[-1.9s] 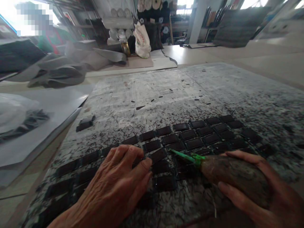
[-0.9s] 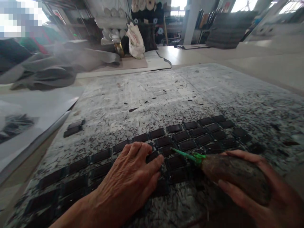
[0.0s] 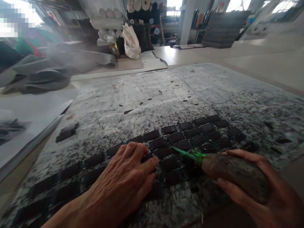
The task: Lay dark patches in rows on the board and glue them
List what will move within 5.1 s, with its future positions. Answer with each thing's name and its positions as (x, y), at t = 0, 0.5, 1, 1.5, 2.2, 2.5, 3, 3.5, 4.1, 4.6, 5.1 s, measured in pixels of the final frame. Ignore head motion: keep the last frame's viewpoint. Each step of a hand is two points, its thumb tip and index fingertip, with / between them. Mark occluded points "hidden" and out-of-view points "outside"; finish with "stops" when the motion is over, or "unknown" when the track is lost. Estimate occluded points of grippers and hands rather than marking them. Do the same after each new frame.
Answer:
brown glue bottle with green nozzle: (231, 174) (239, 177) (241, 177) (251, 176) (253, 175) (254, 174) (255, 173) (257, 171) (262, 172) (260, 170) (262, 167)
left hand: (152, 171)/(159, 168) (151, 170)/(160, 168) (152, 166)/(154, 169) (151, 166)/(155, 168) (153, 164)/(156, 169) (152, 162)/(158, 167) (152, 161)/(157, 166) (167, 160)/(180, 157) (172, 149)/(182, 149) (179, 140)/(189, 143) (184, 141)/(189, 143)
right hand: (221, 175)/(228, 157) (227, 177)/(235, 159) (231, 176)/(237, 159) (240, 172)/(246, 159) (242, 172)/(250, 159) (243, 171)/(251, 158) (242, 172)/(252, 156) (248, 168)/(253, 156) (251, 172)/(257, 157) (249, 170)/(255, 156) (252, 165)/(256, 154)

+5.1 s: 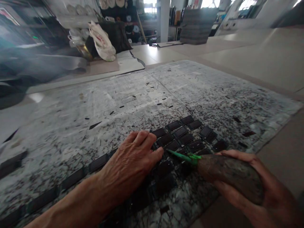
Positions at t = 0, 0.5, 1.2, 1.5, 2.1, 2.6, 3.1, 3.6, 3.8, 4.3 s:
brown glue bottle with green nozzle: (227, 175) (235, 170) (244, 169) (242, 168) (242, 169) (243, 169) (247, 168) (252, 164) (254, 164) (258, 162)
left hand: (153, 156)/(161, 156) (151, 155)/(161, 155) (148, 151)/(158, 159) (155, 147)/(161, 158) (167, 144)/(177, 148) (169, 141)/(180, 144) (170, 140)/(179, 145) (172, 139)/(179, 145) (170, 138)/(181, 143) (169, 135)/(178, 146)
right hand: (218, 175)/(223, 159) (224, 169)/(231, 154) (234, 168)/(240, 154) (232, 166)/(237, 153) (232, 168)/(239, 154) (234, 166)/(239, 154) (237, 166)/(242, 154) (241, 163)/(248, 152) (241, 162)/(250, 151) (249, 160)/(255, 150)

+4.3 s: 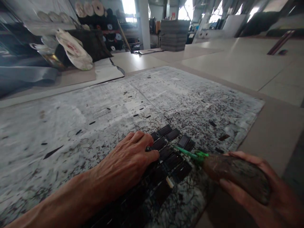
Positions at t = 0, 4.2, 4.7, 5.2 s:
brown glue bottle with green nozzle: (233, 175) hidden hidden (243, 161)
left hand: (142, 156)/(153, 166) (165, 141)/(175, 146) (168, 144)/(173, 147) (170, 144)/(173, 146)

